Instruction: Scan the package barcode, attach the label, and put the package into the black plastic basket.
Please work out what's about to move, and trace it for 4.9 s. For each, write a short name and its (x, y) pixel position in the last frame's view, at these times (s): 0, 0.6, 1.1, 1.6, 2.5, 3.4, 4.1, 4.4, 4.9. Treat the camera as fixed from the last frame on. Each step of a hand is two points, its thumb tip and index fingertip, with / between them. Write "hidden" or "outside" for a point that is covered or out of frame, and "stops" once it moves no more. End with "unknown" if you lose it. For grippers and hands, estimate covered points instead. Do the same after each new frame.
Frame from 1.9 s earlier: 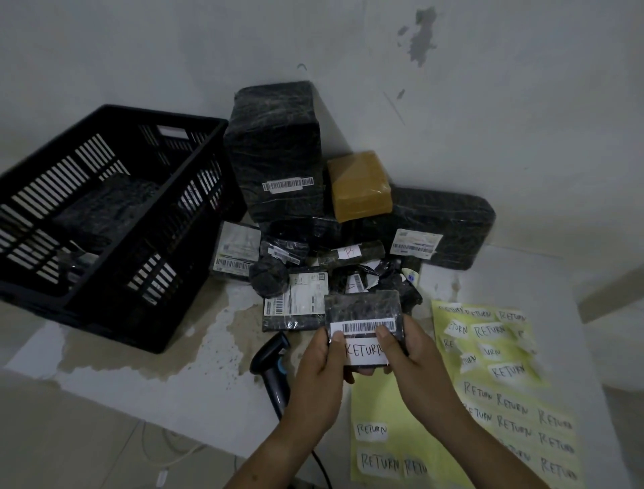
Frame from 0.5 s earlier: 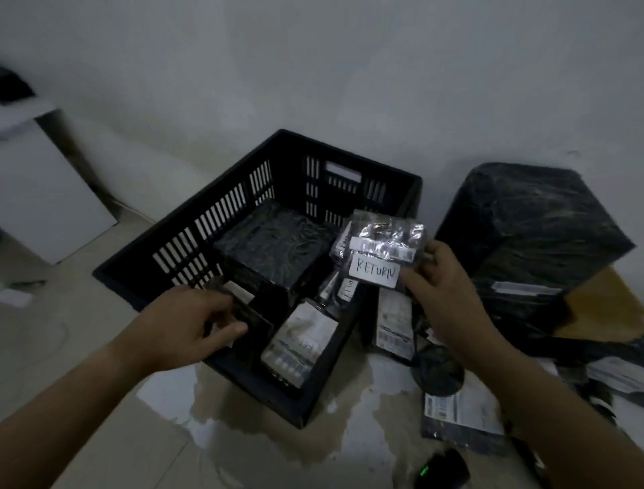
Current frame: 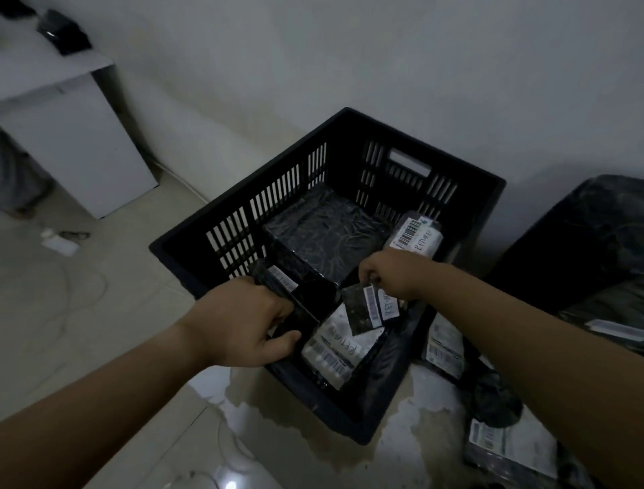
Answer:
small flat black package: (370, 307) (348, 323) (357, 328) (357, 328) hidden hidden hidden hidden hidden
round black package marked B: (496, 400) (496, 400) (494, 399) (493, 398) (496, 405) outside (570, 482) (542, 451) (532, 435)
left hand: (298, 328)/(263, 329) (292, 326)/(261, 324) (347, 363)/(335, 354) (512, 445)/(522, 414) (536, 410)/(532, 409) outside outside outside/(577, 485) outside/(558, 463)
right hand: (390, 276)/(366, 282) (363, 283)/(335, 278) (462, 410)/(447, 371) outside outside outside outside outside outside

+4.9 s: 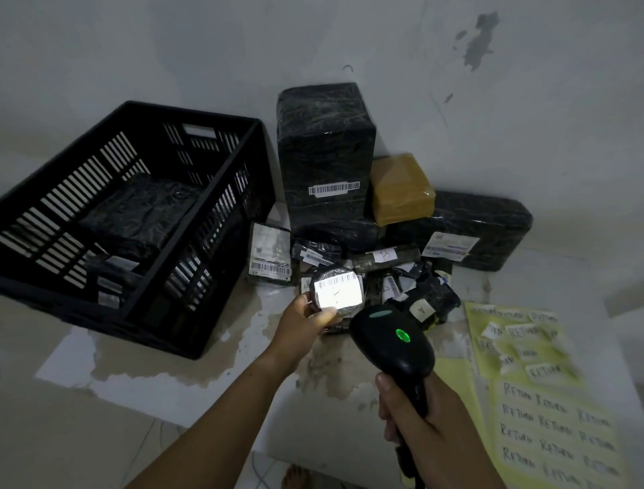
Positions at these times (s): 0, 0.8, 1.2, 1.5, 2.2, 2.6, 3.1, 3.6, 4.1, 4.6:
round black package marked B: (337, 292) (336, 294) (299, 319) (310, 332) (331, 362) (361, 389) (382, 397) (389, 404) (410, 372) (433, 369)
black handheld barcode scanner: (396, 358) (394, 346) (349, 364) (340, 367) (336, 373) stops
white RETURN sticker: (420, 429) (420, 429) (420, 429) (420, 429) (420, 429) (420, 429) (420, 429) (422, 428) (463, 384) (450, 378)
left hand: (333, 310)/(328, 294) (329, 315)/(324, 299) (294, 338)/(287, 324) (301, 349)/(298, 334) (320, 373)/(318, 353) (351, 404)/(349, 383) (376, 415)/(372, 395) (386, 422)/(378, 405) (404, 385)/(387, 350) (413, 374)/(412, 344)
right hand: (384, 382)/(381, 376) (374, 365)/(380, 330) (346, 399)/(356, 364) (336, 398)/(349, 369) (361, 419)/(379, 389) (436, 443)/(435, 413) (445, 430)/(435, 401) (434, 423)/(441, 420) (478, 394)/(487, 403) (466, 379)/(473, 381)

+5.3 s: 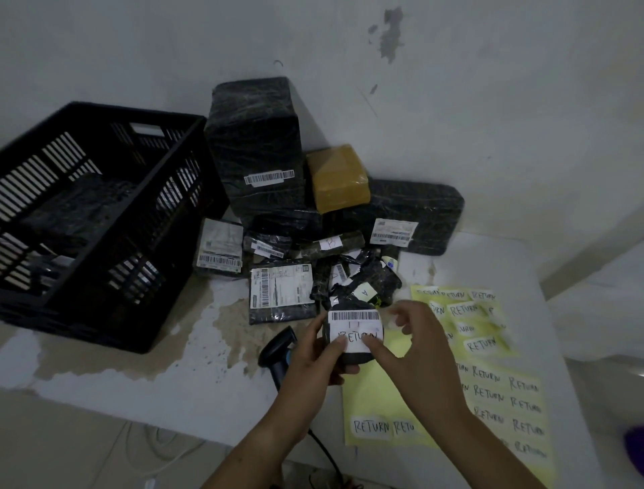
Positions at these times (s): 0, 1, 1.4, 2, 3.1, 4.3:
round black package marked B: (353, 334) (352, 322) (307, 272) (107, 189) (143, 266) hidden
white RETURN sticker: (357, 337) (354, 327) (301, 273) (91, 186) (139, 266) hidden
left hand: (342, 335)/(334, 309) (337, 317)/(347, 302) (265, 272)/(273, 242) outside (3, 272)/outside (262, 300)/(263, 296)
right hand: (367, 339)/(385, 316) (367, 315)/(355, 298) (324, 267)/(320, 257) (119, 172)/(111, 167) (139, 251)/(138, 252) (270, 373)/(298, 341)

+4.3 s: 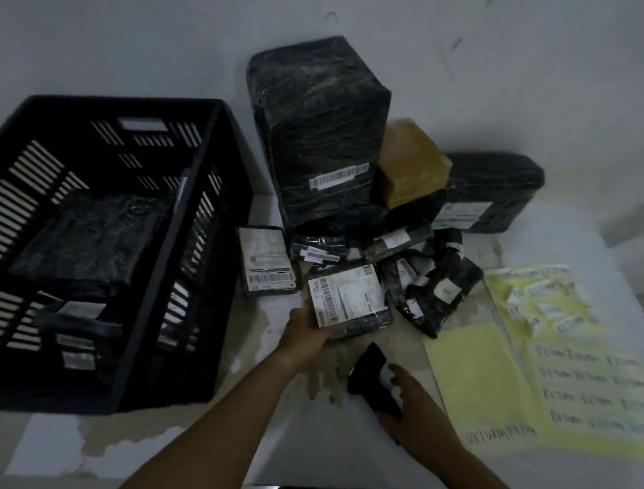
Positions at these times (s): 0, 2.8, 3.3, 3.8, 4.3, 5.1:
flat black package with large shipping label: (348, 298) (332, 339) (333, 340) (333, 345) (336, 344) (307, 352)
black handheld barcode scanner: (371, 380) outside outside outside (501, 484) (367, 340)
left hand: (342, 322)/(329, 313) (286, 339)/(316, 343) (281, 340)/(313, 331) (281, 334)/(319, 322) (282, 335)/(321, 327) (252, 338)/(282, 329)
right hand: (374, 407)/(388, 360) outside/(431, 414) outside/(460, 445) outside/(451, 455) outside/(447, 438) (359, 376)/(366, 342)

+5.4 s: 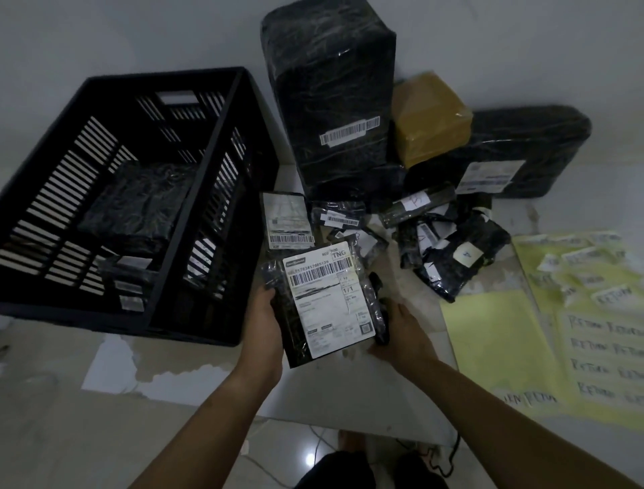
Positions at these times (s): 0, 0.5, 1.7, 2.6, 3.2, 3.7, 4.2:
flat black package with large shipping label: (324, 301) (377, 339) (455, 354) (484, 324) (472, 308) (506, 304) (511, 306)
black handheld barcode scanner: (378, 308) hidden (398, 314) stops
white RETURN sticker: (540, 398) hidden (551, 403) (589, 348) (589, 332) (556, 330) (548, 328)
left hand: (273, 285)/(297, 277) (325, 314)/(352, 313) (401, 331)/(429, 332) (444, 316)/(451, 300) (437, 303)/(421, 281) (506, 295)/(438, 264) (503, 321)/(458, 278)
right hand: (369, 354)/(377, 307) (467, 390)/(477, 346) (560, 401)/(557, 400) (570, 334)/(577, 341) (575, 322)/(552, 317) (541, 317)/(531, 315) (546, 320)/(528, 312)

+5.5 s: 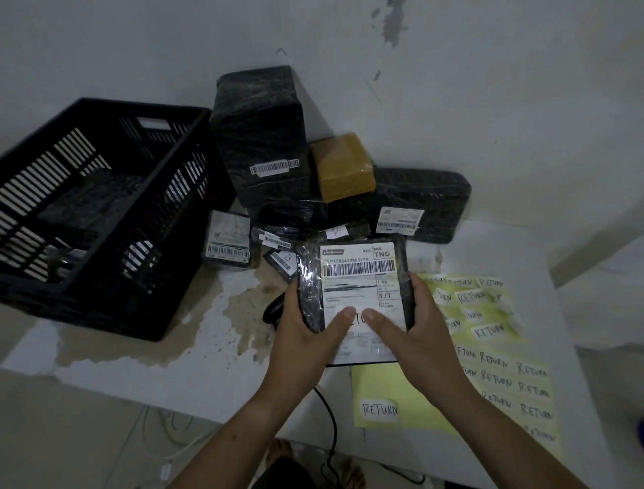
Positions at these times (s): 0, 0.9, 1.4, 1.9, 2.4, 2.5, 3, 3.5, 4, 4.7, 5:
flat black package with large shipping label: (355, 300) (228, 254) (78, 168) (108, 249) (110, 239) (112, 242) (111, 261) (105, 260) stops
small black box package with white label: (228, 238) (228, 238) (228, 238) (228, 238) (228, 238) (228, 238) (228, 238) (228, 238) (228, 238) (226, 233) (214, 271)
white RETURN sticker: (359, 318) (230, 266) (76, 184) (110, 254) (111, 245) (112, 249) (105, 272) stops
left hand: (349, 311)/(323, 270) (83, 267)/(95, 266) outside outside outside outside outside outside (193, 269)/(203, 246) (214, 250)/(210, 240) (203, 293)/(199, 280)
right hand: (363, 307)/(391, 269) (251, 249)/(258, 230) (100, 157)/(100, 142) (99, 227)/(106, 225) (105, 221)/(119, 210) (106, 231)/(124, 214) (105, 250)/(131, 230) (86, 242)/(74, 211) (219, 291)/(222, 253) (227, 256)/(221, 237) (208, 285)/(209, 270)

